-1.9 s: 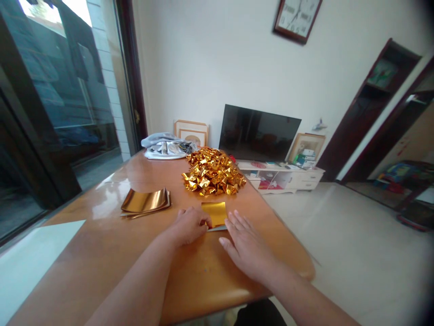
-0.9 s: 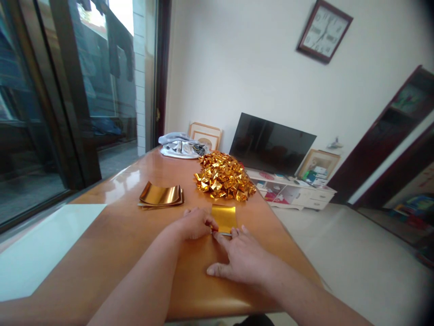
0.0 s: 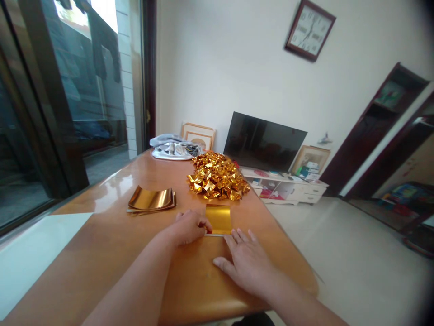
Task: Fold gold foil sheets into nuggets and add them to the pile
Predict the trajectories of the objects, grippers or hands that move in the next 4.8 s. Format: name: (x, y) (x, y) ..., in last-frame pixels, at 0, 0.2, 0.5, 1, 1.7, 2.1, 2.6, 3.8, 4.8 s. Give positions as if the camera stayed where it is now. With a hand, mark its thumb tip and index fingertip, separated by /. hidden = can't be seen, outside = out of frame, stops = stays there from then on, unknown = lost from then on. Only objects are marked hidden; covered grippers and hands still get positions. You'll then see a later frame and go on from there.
gold foil sheet with white backing: (218, 220) (219, 221) (220, 220) (218, 220) (223, 213) (221, 207) (220, 210) (223, 218) (221, 223)
left hand: (203, 232)/(211, 232) (203, 231)/(211, 232) (202, 231)/(212, 232) (202, 231)/(210, 232) (215, 210)/(210, 219) (214, 212)/(213, 212) (205, 210)/(205, 212) (210, 226)/(215, 230) (212, 229)/(210, 232)
right hand: (216, 261)/(225, 236) (224, 260)/(230, 237) (235, 243)/(235, 242) (230, 230)/(228, 233) (227, 223)/(227, 225) (225, 220)/(225, 225) (230, 218)/(225, 221) (234, 227)/(231, 231) (231, 228)/(235, 235)

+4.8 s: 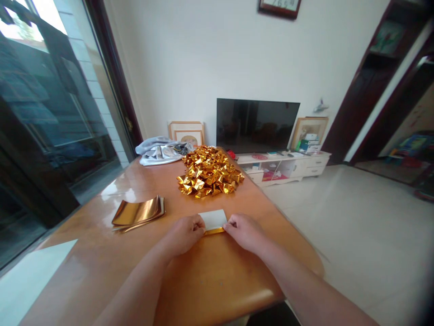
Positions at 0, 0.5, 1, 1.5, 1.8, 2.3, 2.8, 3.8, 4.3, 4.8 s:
left hand: (203, 231)/(203, 234) (202, 233)/(202, 236) (201, 234)/(202, 235) (203, 234)/(203, 235) (202, 234)/(204, 233) (204, 233)/(217, 228) (205, 235)/(220, 233) (202, 238)/(219, 236) (202, 238)/(219, 237) (203, 234)/(216, 234)
right hand: (225, 225)/(231, 231) (225, 224)/(232, 231) (225, 225)/(232, 230) (226, 226)/(232, 232) (227, 227)/(233, 232) (228, 227)/(233, 232) (228, 228)/(233, 233) (222, 249)/(219, 233) (230, 242)/(227, 226) (216, 250)/(214, 233)

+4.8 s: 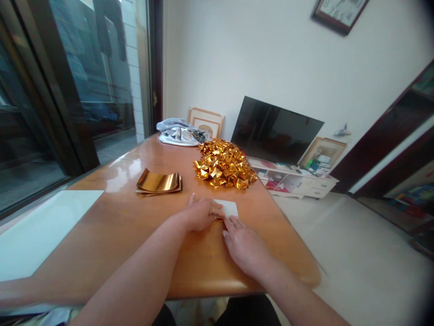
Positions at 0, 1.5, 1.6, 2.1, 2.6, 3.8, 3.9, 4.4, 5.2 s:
gold foil sheet with white backing: (227, 210) (226, 211) (227, 210) (228, 210) (227, 209) (230, 196) (229, 195) (228, 199) (230, 216)
left hand: (216, 217)/(228, 220) (211, 217)/(221, 217) (211, 218)/(220, 217) (213, 217)/(220, 215) (212, 216)/(220, 215) (217, 186)/(215, 195) (222, 189)/(220, 198) (225, 193)/(221, 200) (226, 202)/(221, 207)
right hand: (227, 233)/(225, 219) (211, 244)/(223, 220) (215, 241)/(225, 220) (236, 239)/(240, 220) (243, 215)/(242, 217) (235, 200)/(236, 202) (233, 199)/(235, 202) (230, 200)/(231, 205) (236, 197)/(238, 203)

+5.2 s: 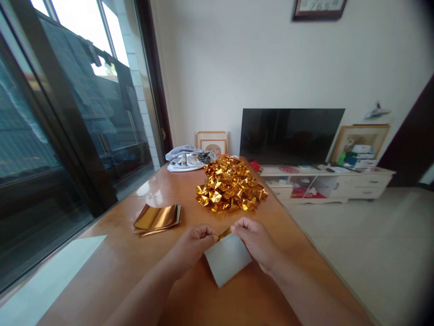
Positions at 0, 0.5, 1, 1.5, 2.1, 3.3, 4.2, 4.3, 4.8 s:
left hand: (220, 237)/(217, 243) (212, 239)/(212, 232) (214, 236)/(216, 234) (220, 239)/(216, 246) (212, 241)/(215, 244) (214, 252)/(215, 262) (223, 287)/(221, 256) (222, 292)/(221, 251) (219, 269)/(218, 253)
right hand: (233, 229)/(237, 235) (237, 236)/(239, 240) (232, 241)/(234, 243) (233, 239)/(234, 243) (233, 239)/(235, 245) (236, 239)/(235, 242) (247, 287)/(244, 264) (248, 287)/(244, 265) (245, 282)/(242, 272)

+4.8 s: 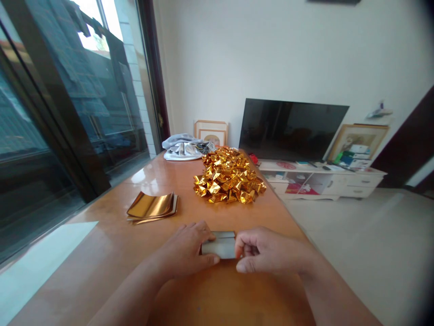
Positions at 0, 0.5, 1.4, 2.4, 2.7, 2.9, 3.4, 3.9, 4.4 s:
gold foil sheet with white backing: (220, 245) (218, 237) (220, 251) (223, 238) (224, 238) (221, 238) stops
left hand: (215, 260)/(215, 244) (218, 241)/(213, 249) (218, 276)/(216, 241) (221, 242)/(215, 243) (219, 236)/(213, 244) (218, 235)/(214, 242) (211, 235)/(214, 233) (213, 233)/(213, 238) (213, 235)/(215, 241)
right hand: (242, 274)/(239, 263) (233, 254)/(227, 248) (237, 270)/(236, 252) (233, 244)/(238, 252) (235, 233)/(237, 232) (229, 246)/(230, 247) (223, 267)/(225, 251) (222, 269)/(224, 245) (222, 268)/(225, 244)

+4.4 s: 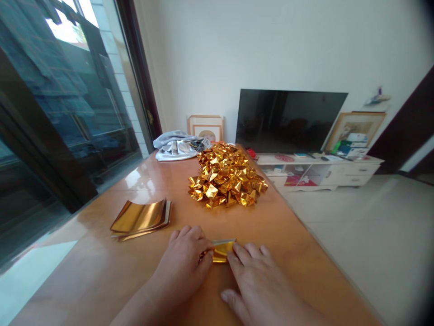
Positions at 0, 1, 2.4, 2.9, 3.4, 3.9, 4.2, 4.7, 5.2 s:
gold foil sheet with white backing: (221, 251) (218, 252) (222, 250) (223, 250) (221, 254) (226, 257) stops
left hand: (212, 251)/(215, 256) (216, 295)/(217, 267) (224, 296)/(221, 263) (222, 303)/(228, 260) outside/(232, 264) outside/(230, 265) outside/(232, 265) outside/(232, 270) outside/(231, 269)
right hand: (225, 291)/(226, 258) (227, 286)/(228, 258) (227, 286)/(228, 260) (228, 283)/(229, 258) (234, 278)/(229, 258) (244, 257)/(247, 258) (227, 252)/(234, 223) (230, 256)/(235, 223) (242, 256)/(235, 225)

